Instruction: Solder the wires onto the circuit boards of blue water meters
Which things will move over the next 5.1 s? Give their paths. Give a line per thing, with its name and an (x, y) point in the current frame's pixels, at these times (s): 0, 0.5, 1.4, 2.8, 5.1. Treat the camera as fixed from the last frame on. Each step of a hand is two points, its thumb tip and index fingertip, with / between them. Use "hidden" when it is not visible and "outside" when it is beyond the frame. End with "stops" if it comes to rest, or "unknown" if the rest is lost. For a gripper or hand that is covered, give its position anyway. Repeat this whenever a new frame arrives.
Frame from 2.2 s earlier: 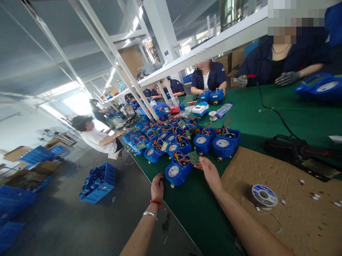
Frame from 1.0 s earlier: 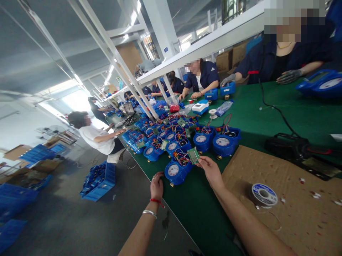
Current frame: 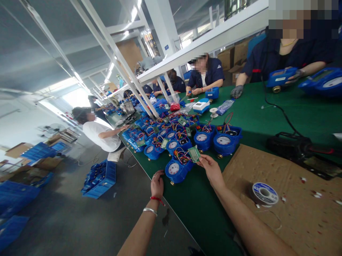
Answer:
green circuit board with display: (194, 154) (195, 154) (194, 154) (195, 154) (180, 167)

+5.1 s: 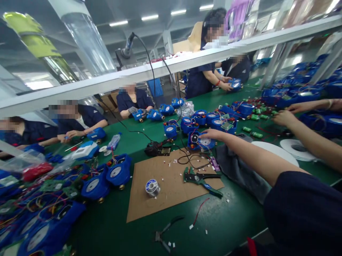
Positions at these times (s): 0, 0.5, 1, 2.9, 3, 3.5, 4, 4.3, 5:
blue water meter: (202, 142) (213, 140) (161, 209) (106, 235) stops
green and black wire stripper: (199, 179) (199, 179) (199, 179) hidden (183, 194) (146, 200) (158, 199) (156, 210) (165, 200)
thin red wire: hidden hidden (195, 255) (128, 211) (130, 208) (132, 208) (135, 209) (136, 212) (136, 211)
right hand: (199, 139)/(201, 136) (213, 135)/(214, 132) (145, 214)/(146, 207) unknown

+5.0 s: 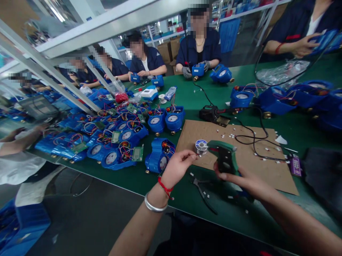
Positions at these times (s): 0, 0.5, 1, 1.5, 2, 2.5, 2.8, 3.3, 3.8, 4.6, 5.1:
green and black wire stripper: (228, 162) (242, 153) stops
black soldering iron: (231, 112) (231, 112) (231, 112) (250, 117) (248, 166) (246, 168) (246, 169) (245, 169) (245, 170) (248, 169) (248, 169)
thin red wire: (194, 155) (180, 160) stops
left hand: (195, 156)/(198, 159) (198, 164)/(202, 162) (196, 165)/(199, 162) (197, 166)/(198, 165) (198, 166)/(199, 167) stops
right hand: (220, 173)/(220, 173) (241, 160)/(245, 148) (230, 122)/(230, 122) (240, 113)/(241, 114) (231, 164)/(233, 163) (229, 166)/(231, 165) (226, 168)/(229, 167) stops

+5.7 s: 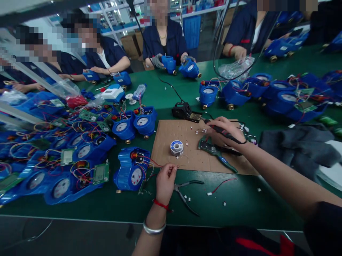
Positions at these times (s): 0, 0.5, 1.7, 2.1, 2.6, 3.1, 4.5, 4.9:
black soldering iron: (222, 132) (225, 108) (224, 136) (217, 149) (181, 149) (181, 149) (172, 152) (172, 152)
green circuit board with display: hidden hidden (140, 189) (150, 188) (158, 153) (168, 151) (166, 154) (166, 155)
left hand: (175, 168)/(176, 169) (175, 168)/(176, 169) (146, 193)/(144, 180) (144, 186)/(143, 181) (160, 163)/(154, 163) (169, 153)/(167, 155) (164, 161)/(169, 161) (165, 163)/(168, 166)
right hand: (214, 132)/(208, 125) (214, 112)/(213, 110) (214, 135)/(212, 128) (204, 148)/(201, 139) (176, 156)/(172, 139) (176, 157)/(174, 140) (171, 158)/(164, 145) (171, 159)/(164, 146)

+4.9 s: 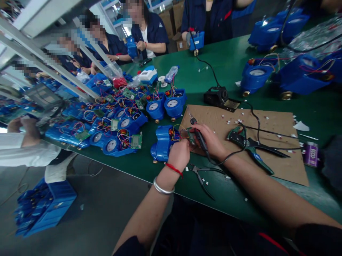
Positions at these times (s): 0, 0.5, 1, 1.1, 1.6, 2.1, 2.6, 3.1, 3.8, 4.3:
black soldering iron: (199, 135) (199, 136) (199, 136) (199, 136) (204, 139) (202, 139) (227, 138) (233, 139) stops
green circuit board with display: (192, 137) (192, 138) (191, 137) (191, 137) (191, 134) (185, 133) stops
left hand: (189, 145)/(192, 148) (187, 143)/(189, 147) (185, 141)/(188, 140) (184, 141)/(187, 139) (187, 142)/(189, 140) (186, 141)/(187, 141) (185, 142)/(187, 141) (185, 143)/(188, 142) stops
right hand: (196, 142)/(192, 128) (196, 140)/(192, 128) (196, 140)/(191, 128) (196, 140)/(191, 128) (198, 141)/(198, 128) (195, 142)/(198, 128) (211, 133)/(213, 126) (211, 139)/(214, 139) (208, 140)/(211, 140) (211, 139)/(214, 139)

